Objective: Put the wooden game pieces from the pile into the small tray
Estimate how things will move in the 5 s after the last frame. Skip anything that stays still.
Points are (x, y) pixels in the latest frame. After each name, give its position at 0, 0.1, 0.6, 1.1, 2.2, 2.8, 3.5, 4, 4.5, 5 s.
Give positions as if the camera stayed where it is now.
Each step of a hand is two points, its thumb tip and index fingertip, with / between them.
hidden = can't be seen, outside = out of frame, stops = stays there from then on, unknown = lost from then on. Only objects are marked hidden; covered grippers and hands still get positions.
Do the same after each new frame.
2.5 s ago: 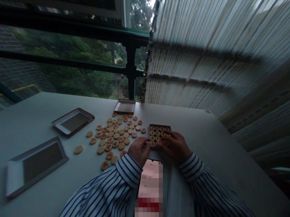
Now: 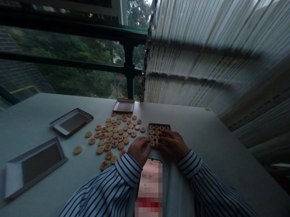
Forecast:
left hand: (150, 144)/(151, 142) (150, 144)/(151, 142) (150, 144)/(151, 142) (150, 144)/(151, 142) (149, 143)/(151, 141) (143, 136)/(143, 133) (94, 145)/(96, 139) (103, 164)/(102, 159) (106, 167)/(104, 160) (105, 166)/(104, 161)
right hand: (160, 144)/(159, 140) (160, 144)/(159, 140) (160, 144)/(159, 139) (160, 144)/(159, 139) (163, 140)/(162, 135) (177, 131)/(174, 129) (158, 137)/(155, 132) (128, 148)/(124, 144) (122, 157)/(118, 155) (122, 158)/(119, 157)

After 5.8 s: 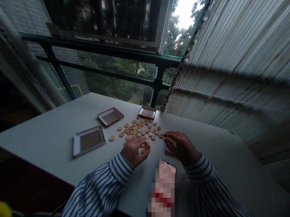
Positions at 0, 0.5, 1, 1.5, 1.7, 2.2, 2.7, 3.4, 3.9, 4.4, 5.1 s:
round wooden game piece with red character: (148, 146) (162, 138) (168, 139) (169, 139) (169, 139) (170, 138) (170, 137) (170, 136) (169, 136) (169, 137) (170, 145)
left hand: (148, 150)/(148, 145) (164, 142)/(163, 138) (169, 143)/(169, 139) (169, 144)/(170, 140) (170, 144)/(171, 140) (171, 141)/(170, 140) (170, 140)/(168, 138) (170, 138)/(168, 137) (169, 137)/(168, 136) (168, 137)/(168, 137) (166, 141)/(167, 138)
right hand: (166, 140)/(162, 137) (175, 136)/(172, 133) (180, 135)/(177, 135) (171, 141)/(171, 141) (171, 140)/(170, 141) (173, 141)/(170, 141) (172, 140)/(170, 138) (173, 139)/(169, 138) (171, 141)/(168, 138) (170, 141)/(169, 139) (172, 146)/(171, 144)

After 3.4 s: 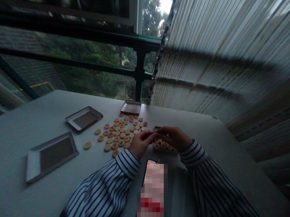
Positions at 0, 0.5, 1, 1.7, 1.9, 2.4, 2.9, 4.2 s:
round wooden game piece with red character: (156, 133) (155, 133) (155, 135) (157, 142) stops
right hand: (160, 136)/(156, 135) (157, 138)/(155, 135) (157, 138)/(155, 135) (159, 142)/(159, 140) (158, 142)/(160, 142) (158, 145)/(159, 144) stops

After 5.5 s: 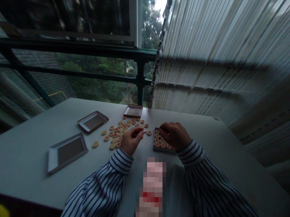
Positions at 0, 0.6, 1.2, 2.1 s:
left hand: (143, 131)/(143, 129) (118, 136)/(118, 133) (119, 144)/(119, 141) (119, 147)/(119, 141)
right hand: (161, 130)/(161, 131) (152, 136)/(151, 137) (130, 142)/(129, 142) (131, 144)/(128, 143)

